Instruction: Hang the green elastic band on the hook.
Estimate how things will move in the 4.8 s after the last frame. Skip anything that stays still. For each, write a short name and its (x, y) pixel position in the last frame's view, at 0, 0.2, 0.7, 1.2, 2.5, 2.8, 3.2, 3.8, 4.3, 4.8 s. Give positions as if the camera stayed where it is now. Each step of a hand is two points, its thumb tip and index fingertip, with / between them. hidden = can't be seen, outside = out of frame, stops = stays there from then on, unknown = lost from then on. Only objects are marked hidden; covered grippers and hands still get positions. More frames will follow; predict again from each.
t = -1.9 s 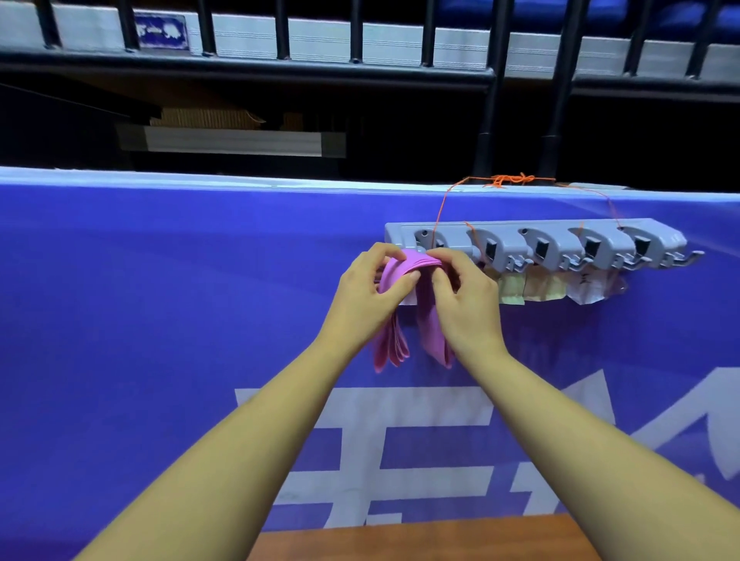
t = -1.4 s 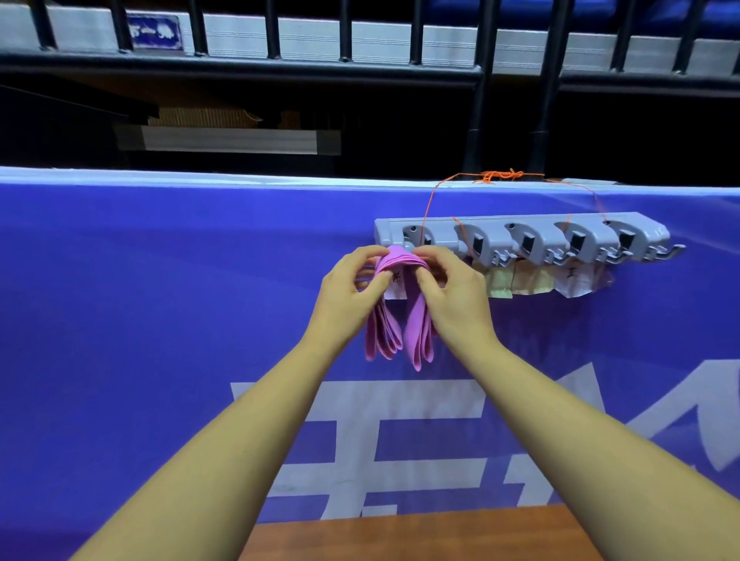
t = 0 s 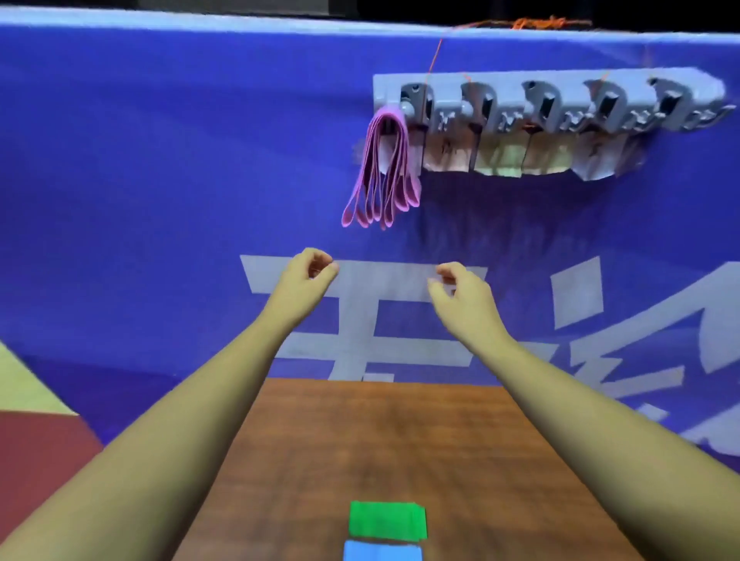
green elastic band bundle: (388, 520) (388, 520) (388, 520) (376, 514) (420, 346) (455, 281) (490, 225) (536, 146) (515, 122) (501, 168)
left hand: (336, 266)/(333, 267) (331, 372)/(330, 376) (334, 500)/(339, 501) (349, 510)/(354, 503) (426, 367)/(418, 332) (458, 286)/(451, 260) (508, 260)/(501, 208) (534, 142)/(534, 131) (508, 120)/(516, 108) (515, 134)/(522, 101)
right hand: (432, 282)/(436, 272) (421, 381)/(429, 370) (395, 509)/(395, 500) (370, 522)/(366, 493) (440, 337)/(436, 336) (466, 289)/(464, 258) (532, 230)/(522, 204) (573, 142)/(565, 126) (550, 122)/(538, 104) (525, 138)/(524, 111)

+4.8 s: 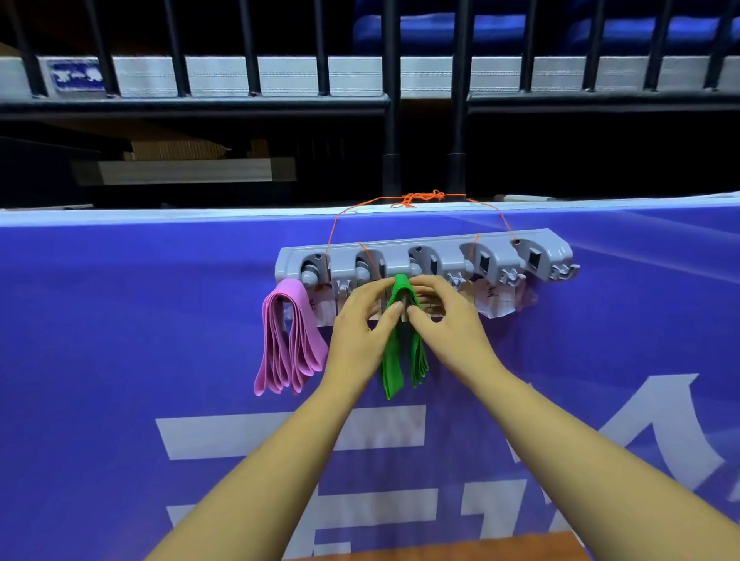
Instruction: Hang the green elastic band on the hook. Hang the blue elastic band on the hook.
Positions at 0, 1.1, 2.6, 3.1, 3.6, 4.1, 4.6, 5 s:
blue elastic band bundle: hidden hidden outside outside outside (431, 449) (501, 338) (514, 270)
left hand: (399, 304)/(399, 277) (383, 345)/(384, 332) outside outside outside/(342, 548) (425, 455)/(418, 430) (521, 373)/(506, 333) (531, 276)/(519, 270)
right hand: (410, 306)/(405, 284) (420, 345)/(420, 337) outside unknown

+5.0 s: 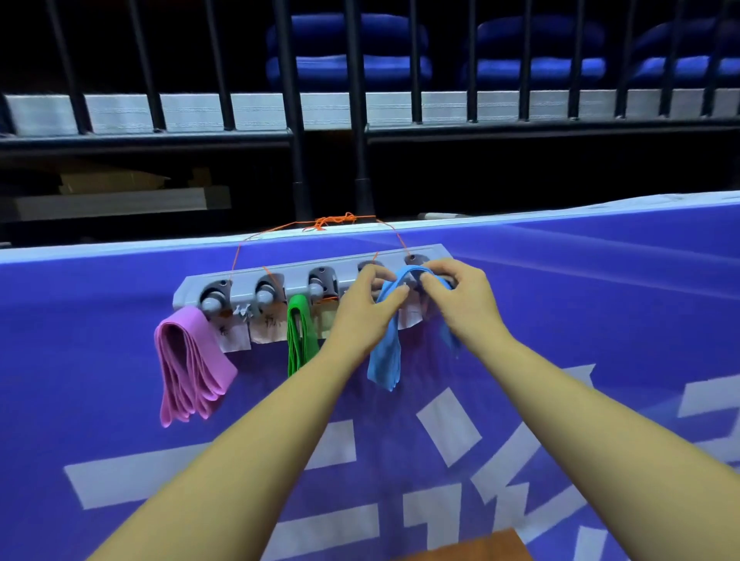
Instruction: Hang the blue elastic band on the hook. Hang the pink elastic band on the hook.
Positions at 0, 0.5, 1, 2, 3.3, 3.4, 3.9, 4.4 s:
blue elastic band bundle: (405, 283) (402, 317) (405, 335) (415, 330) stops
left hand: (406, 288)/(397, 284) (404, 306)/(401, 290) (402, 303)/(405, 285) outside outside outside outside outside
right hand: (425, 277)/(415, 274) (412, 306)/(408, 297) (414, 291)/(408, 282) outside outside outside outside outside

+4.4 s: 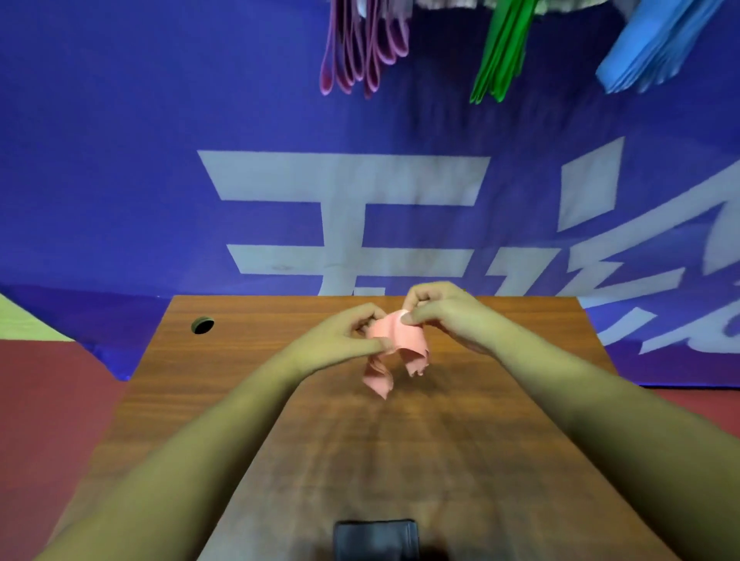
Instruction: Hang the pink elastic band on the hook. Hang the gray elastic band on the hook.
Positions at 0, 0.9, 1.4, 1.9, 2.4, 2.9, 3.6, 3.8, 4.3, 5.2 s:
pink elastic band bundle: (397, 338) (535, 185) (565, 57) outside outside outside outside outside (443, 1) (442, 3)
left hand: (391, 347)/(391, 333) (508, 190)/(517, 156) (559, 74)/(539, 64) outside outside outside outside outside outside (337, 421)/(341, 424)
right hand: (405, 324)/(408, 318) (526, 200)/(518, 202) (532, 102)/(541, 73) outside outside outside outside outside outside (401, 414)/(407, 399)

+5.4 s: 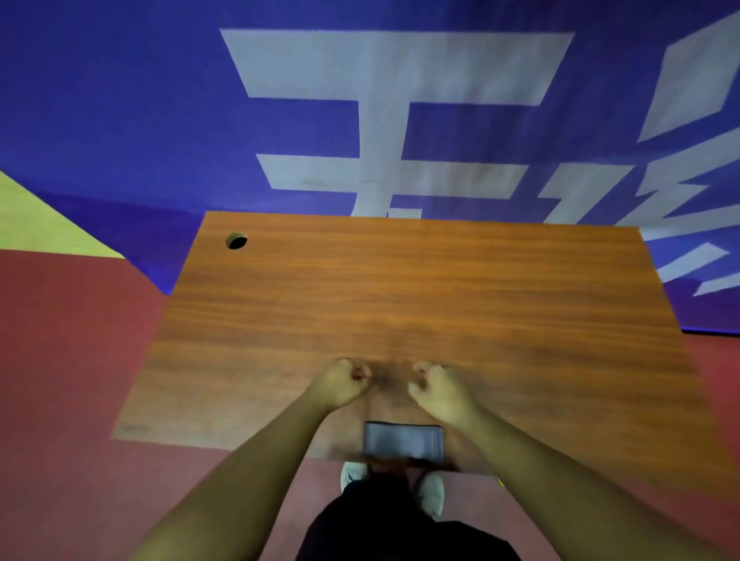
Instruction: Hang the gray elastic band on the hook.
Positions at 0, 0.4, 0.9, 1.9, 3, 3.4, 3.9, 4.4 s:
gray elastic band bundle: (404, 442) (380, 437) (379, 440) (508, 46) hidden outside outside outside
left hand: (367, 385)/(367, 388) (356, 435)/(365, 428) (364, 440)/(376, 427) (514, 61)/(493, 26) outside outside outside outside
right hand: (416, 380)/(423, 365) (383, 443)/(383, 420) (381, 440)/(382, 426) (532, 45)/(515, 42) outside outside outside outside

